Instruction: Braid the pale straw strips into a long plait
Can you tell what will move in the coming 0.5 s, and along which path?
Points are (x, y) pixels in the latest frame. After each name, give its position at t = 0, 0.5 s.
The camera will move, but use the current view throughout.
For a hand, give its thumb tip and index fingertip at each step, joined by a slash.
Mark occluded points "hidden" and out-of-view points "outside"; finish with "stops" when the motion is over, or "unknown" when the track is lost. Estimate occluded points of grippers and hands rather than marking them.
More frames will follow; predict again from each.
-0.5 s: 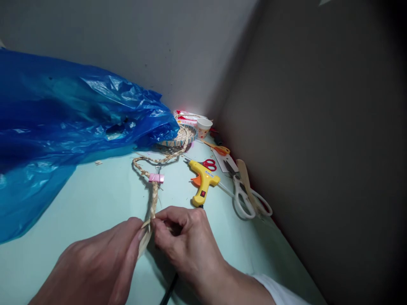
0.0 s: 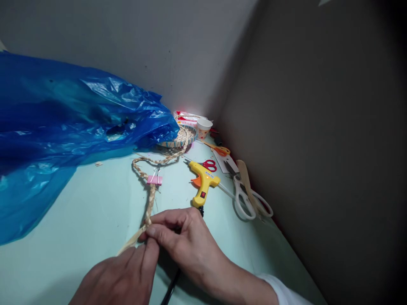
left hand: (136, 263)/(156, 247) (150, 217)/(147, 214)

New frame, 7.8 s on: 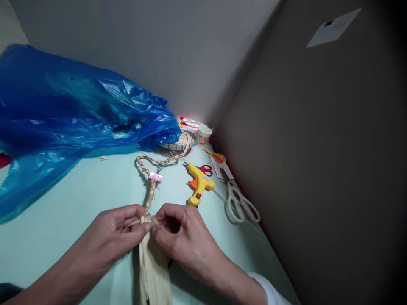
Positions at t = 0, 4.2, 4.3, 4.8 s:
wide pale straw strip: (155, 267) (197, 237) (185, 249) (189, 249)
right hand: (154, 232)/(159, 239) (171, 223)/(181, 219) (156, 245)/(172, 239) (181, 240)/(186, 243)

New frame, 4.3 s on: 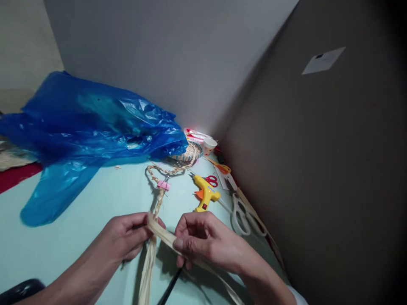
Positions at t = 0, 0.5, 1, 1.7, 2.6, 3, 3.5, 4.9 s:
wide pale straw strip: (194, 258) (197, 259) (189, 256) (174, 236) (164, 229) (161, 232) (160, 235) (157, 255)
left hand: (165, 229)/(163, 229) (164, 225)/(162, 222) (164, 226)/(161, 226) (163, 231)/(164, 223) (164, 230)/(162, 216) (165, 223)/(163, 223) (162, 225)/(157, 231) (163, 233)/(158, 236)
right hand: (170, 251)/(182, 248) (190, 250)/(194, 253) (186, 252)/(189, 258) (169, 226)/(167, 235) (166, 223)/(168, 230) (164, 223)/(162, 237) (162, 232)/(164, 241) (165, 237)/(163, 248)

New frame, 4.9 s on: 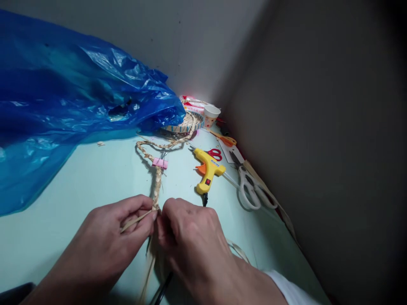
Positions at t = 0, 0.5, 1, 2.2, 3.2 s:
braided pale straw plait: (157, 188) (154, 185) (152, 184) stops
wide pale straw strip: (155, 237) (156, 212) (158, 217) (115, 272) (109, 280)
left hand: (159, 215)/(156, 216) (159, 205)/(156, 210) (157, 208)/(159, 214) (152, 204)/(149, 193) (153, 211)/(146, 204)
right hand: (162, 218)/(161, 229) (153, 236)/(150, 227) (127, 261)/(137, 228) (149, 211)/(151, 235) (148, 213)/(145, 231)

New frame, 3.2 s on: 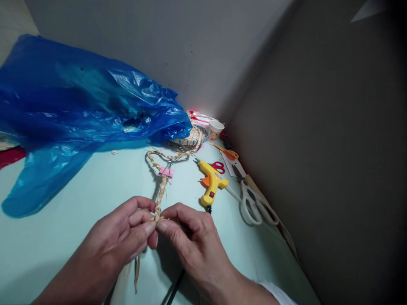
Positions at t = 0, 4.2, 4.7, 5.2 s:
wide pale straw strip: (122, 284) hidden hidden (142, 256)
narrow pale straw strip: (265, 200) (265, 200) (251, 178) (208, 190)
right hand: (159, 221)/(155, 239) (180, 241)/(168, 240) (261, 182)/(254, 185) (216, 188)/(214, 202)

